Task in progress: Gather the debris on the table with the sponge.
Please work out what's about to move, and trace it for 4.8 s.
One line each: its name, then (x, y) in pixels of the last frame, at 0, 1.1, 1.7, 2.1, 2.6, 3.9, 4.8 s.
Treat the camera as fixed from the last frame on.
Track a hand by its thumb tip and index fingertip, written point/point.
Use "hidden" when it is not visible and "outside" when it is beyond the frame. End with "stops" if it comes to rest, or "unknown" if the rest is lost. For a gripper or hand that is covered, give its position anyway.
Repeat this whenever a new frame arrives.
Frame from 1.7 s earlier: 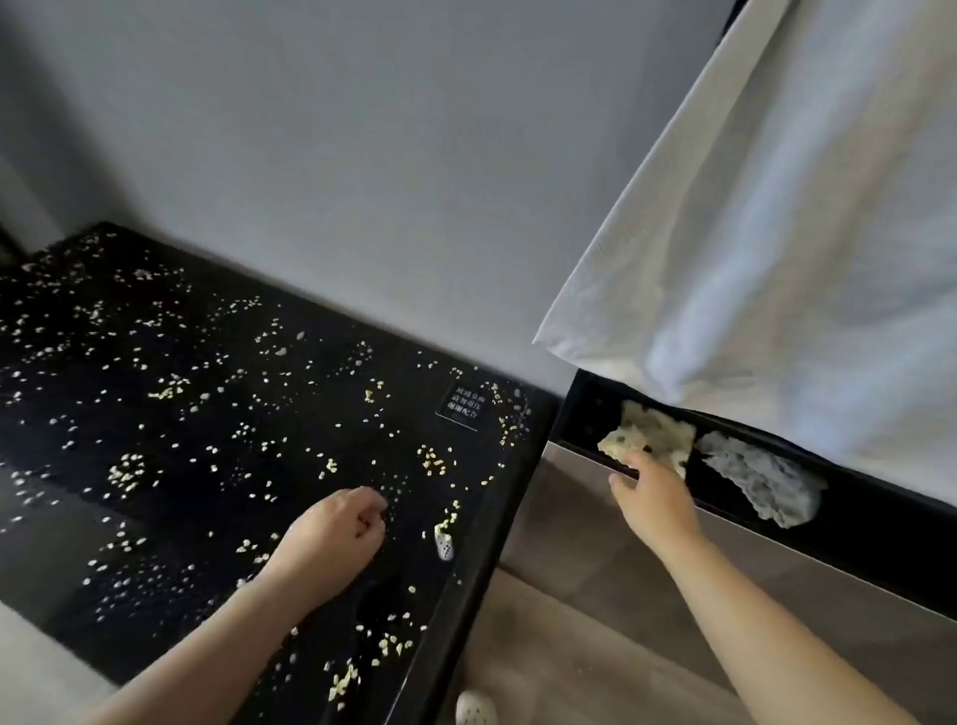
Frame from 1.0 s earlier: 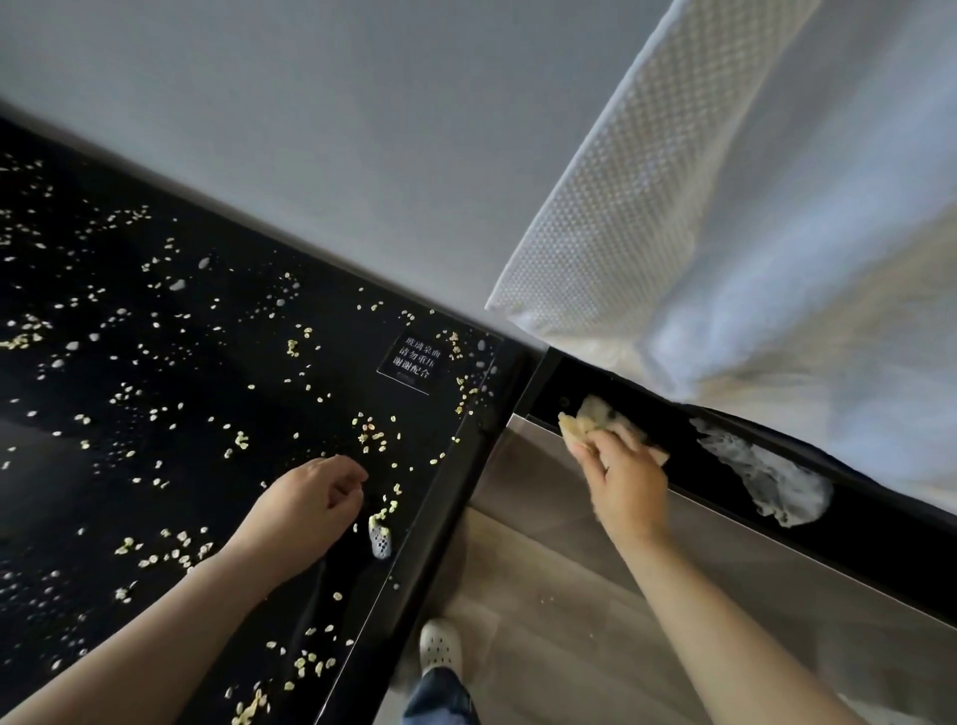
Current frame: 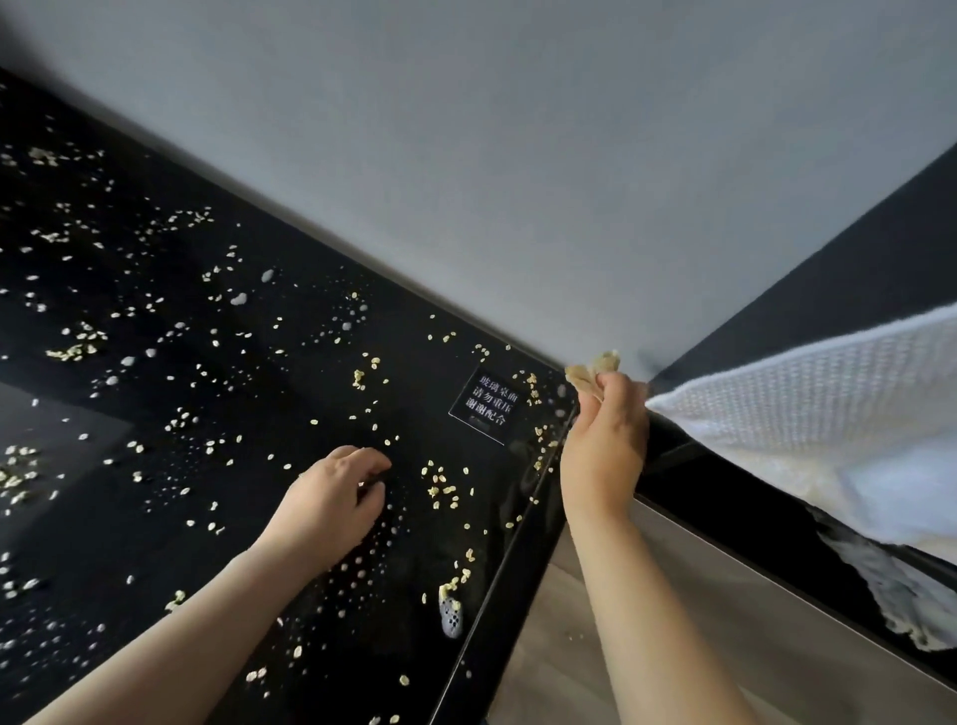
pale yellow sponge: (592, 377) (570, 387) (512, 453) (497, 438) (541, 445) (520, 532) (475, 570)
oat flakes: (441, 487) (441, 487) (459, 486) (456, 491) (437, 519) stops
left hand: (380, 477)/(391, 458) (400, 475)/(396, 425) (400, 474)/(392, 435) (400, 476)/(392, 437) (403, 476)/(394, 426) (392, 494)/(383, 423) (377, 625)/(361, 508)
right hand: (583, 392)/(599, 375) (581, 380)/(581, 369) (519, 442)/(517, 434) (497, 450)/(496, 444) (547, 465)/(547, 450) (530, 538)/(531, 521) (481, 586)/(482, 571)

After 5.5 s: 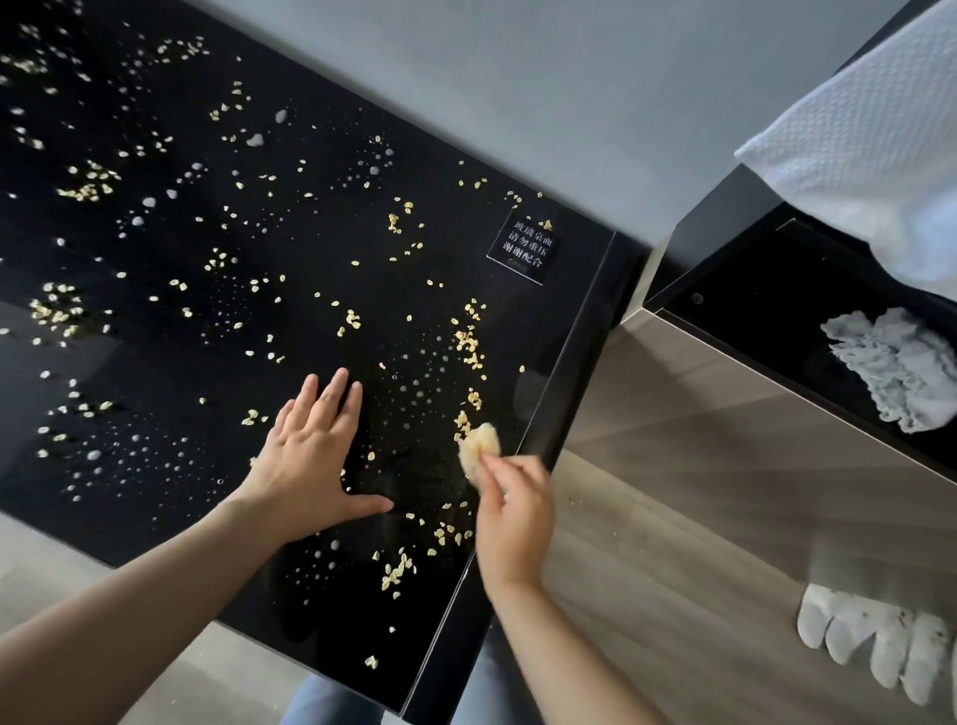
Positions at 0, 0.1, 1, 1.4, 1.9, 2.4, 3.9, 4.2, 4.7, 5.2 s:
pale yellow sponge: (478, 450) (464, 464) (539, 414) (447, 474) (509, 477) (509, 517) (329, 618) (445, 591) (454, 537) (378, 494)
oat flakes: (470, 396) (471, 393) (444, 433) (444, 432) (442, 438) (442, 438) (409, 480) (420, 456) (420, 456) (361, 487)
left hand: (403, 499)/(353, 372) (402, 511)/(353, 380) (392, 511)/(354, 382) (393, 513)/(356, 382) (393, 513)/(356, 382) (324, 558)/(323, 435) (284, 594)/(289, 455) (248, 593)/(288, 460) (250, 593)/(289, 456) (260, 586)/(293, 447)
right hand: (481, 469)/(479, 453) (467, 481)/(467, 463) (549, 406)/(545, 395) (449, 487)/(450, 473) (510, 500)/(512, 484) (510, 534)/(516, 516) (339, 607)/(348, 591) (456, 585)/(467, 567) (464, 529)/(471, 512) (390, 479)/(392, 466)

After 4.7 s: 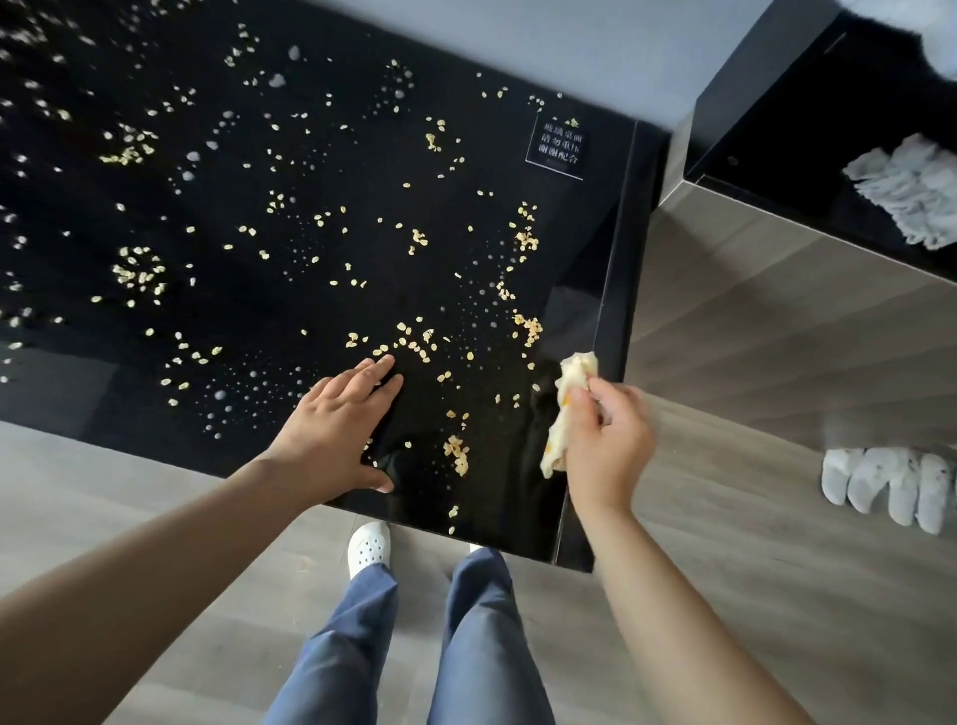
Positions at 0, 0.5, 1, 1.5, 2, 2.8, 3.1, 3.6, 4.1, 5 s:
pale yellow sponge: (570, 404) (495, 378) (466, 353) (515, 296) (565, 245) (532, 203) (473, 252) (516, 177) (525, 146) (575, 127)
oat flakes: (517, 336) (473, 381) (447, 387) stops
left hand: (400, 487)/(401, 364) (406, 481)/(402, 356) (411, 465)/(402, 350) (413, 296)/(368, 240) (401, 305)/(347, 250) (403, 303)/(349, 249) (389, 302)/(349, 283) (404, 223)/(374, 214) (415, 227)/(377, 215) (459, 154)/(433, 158)
right hand: (578, 394)/(580, 379) (504, 362)/(500, 352) (469, 343)/(466, 340) (518, 296)/(515, 295) (578, 230)/(572, 227) (539, 200)/(532, 203) (480, 234)/(474, 229) (516, 178)/(511, 177) (535, 123)/(525, 132) (588, 98)/(584, 102)

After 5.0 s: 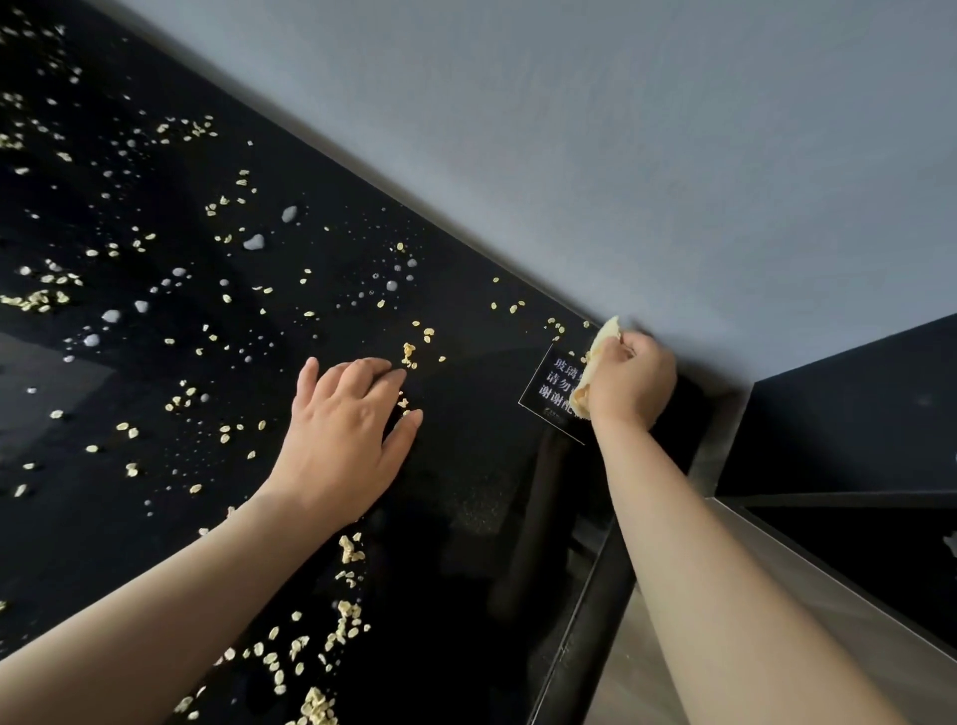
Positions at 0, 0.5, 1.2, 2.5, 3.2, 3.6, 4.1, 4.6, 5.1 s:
pale yellow sponge: (595, 365) (492, 310) (531, 355) (423, 391) (424, 304) (468, 263) (422, 290) (344, 402) (347, 421)
oat flakes: (345, 616) (345, 616) (345, 616) (355, 604) (359, 557) (347, 550) (347, 550) (329, 561) (293, 617)
left hand: (415, 411)/(396, 384) (370, 398)/(355, 372) (365, 422)/(336, 382) (318, 419)/(307, 355) (305, 409)/(281, 347) (301, 411)/(279, 350) (299, 411)/(280, 354) (266, 444)/(267, 364) (198, 511)/(187, 440)
right hand: (618, 343)/(614, 339) (511, 285)/(506, 284) (548, 337)/(540, 334) (428, 390)/(425, 390) (435, 310)/(429, 314) (476, 242)/(471, 242) (437, 262)/(429, 258) (358, 395)/(350, 392) (358, 428)/(344, 429)

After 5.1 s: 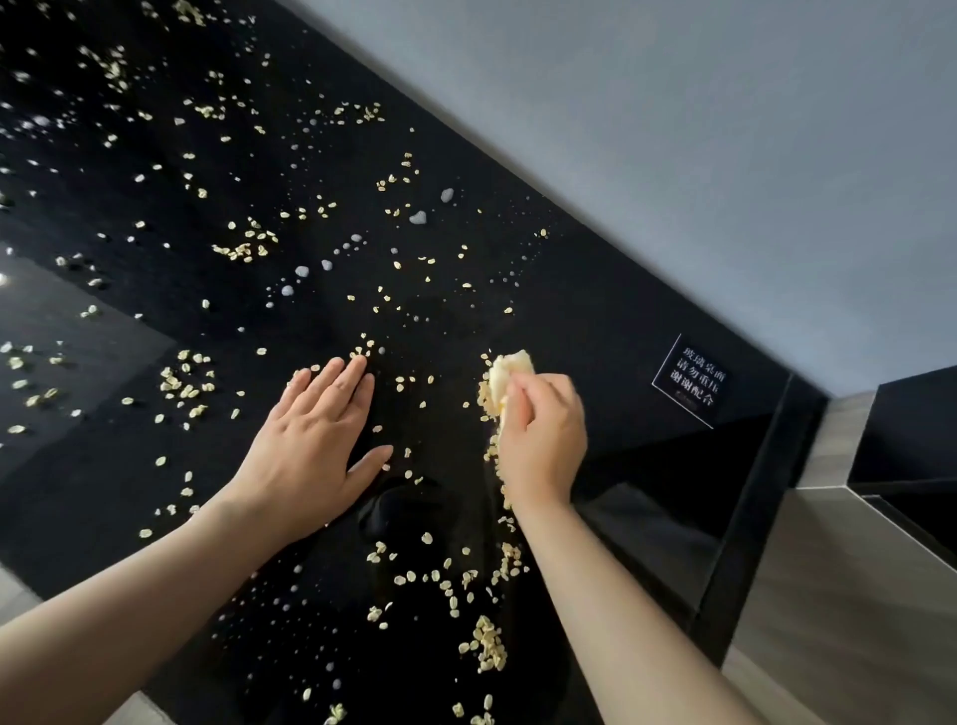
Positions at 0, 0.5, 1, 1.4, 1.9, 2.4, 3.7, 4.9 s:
pale yellow sponge: (508, 383) (551, 406) (581, 554) (456, 496) (493, 601) outside outside (345, 554)
oat flakes: (504, 538) (468, 574) (468, 574) (424, 577) (438, 600) (424, 564) (424, 564) (349, 525)
left hand: (390, 446)/(363, 387) (391, 448)/(364, 381) (382, 455)/(365, 378) (349, 583)/(339, 475) (334, 705)/(312, 553) (252, 717)/(254, 559) (96, 724)/(192, 557) (168, 612)/(200, 564)
right hand: (518, 390)/(505, 390) (565, 415)/(555, 411) (608, 530)/(598, 516) (476, 495)/(465, 489) (504, 614)/(490, 600) outside outside (368, 538)/(368, 522)

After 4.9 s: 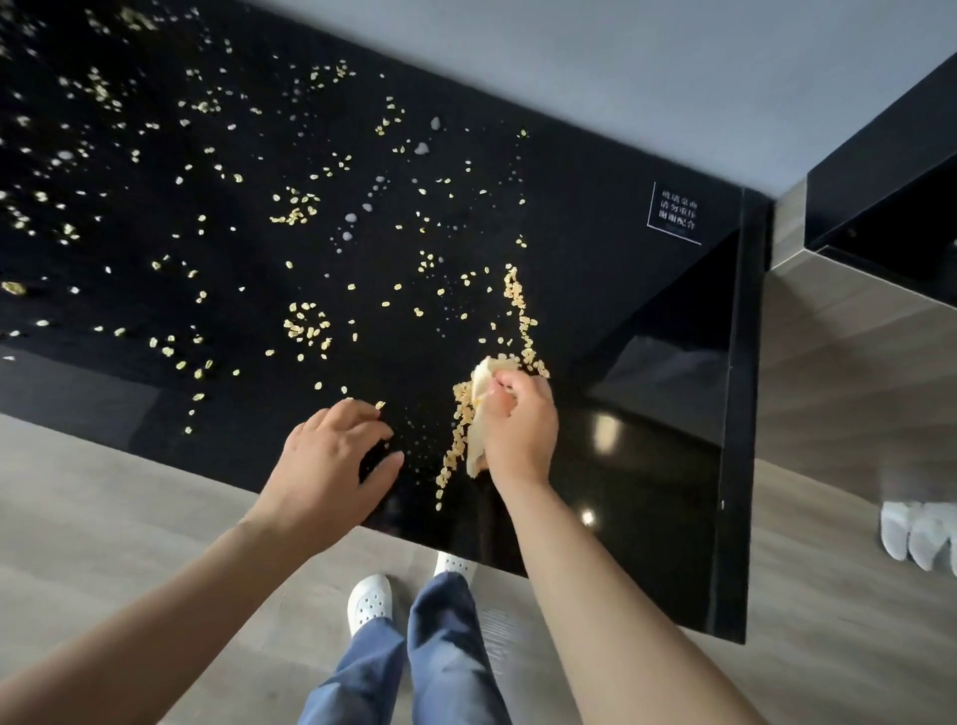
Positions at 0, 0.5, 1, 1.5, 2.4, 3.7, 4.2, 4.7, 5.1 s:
pale yellow sponge: (484, 402) (528, 359) (553, 322) (533, 296) (476, 248) (468, 184) (554, 133) (461, 185) (516, 115)
oat flakes: (471, 392) (471, 393) (464, 390) (464, 390) (458, 370) (454, 323) (454, 323) (453, 316) (451, 316)
left hand: (399, 453)/(387, 441) (413, 370)/(388, 326) (416, 378)/(389, 346) (388, 300)/(382, 268) (398, 269)/(389, 244) (414, 268)/(393, 245) (415, 258)/(395, 239) (399, 225)/(387, 215) (381, 201)/(357, 163)
right hand: (497, 383)/(491, 376) (536, 357)/(530, 345) (571, 306)/(567, 295) (548, 273)/(548, 270) (479, 250)/(480, 253) (472, 183)/(471, 190) (563, 107)/(558, 110) (469, 187)/(465, 189) (526, 95)/(521, 103)

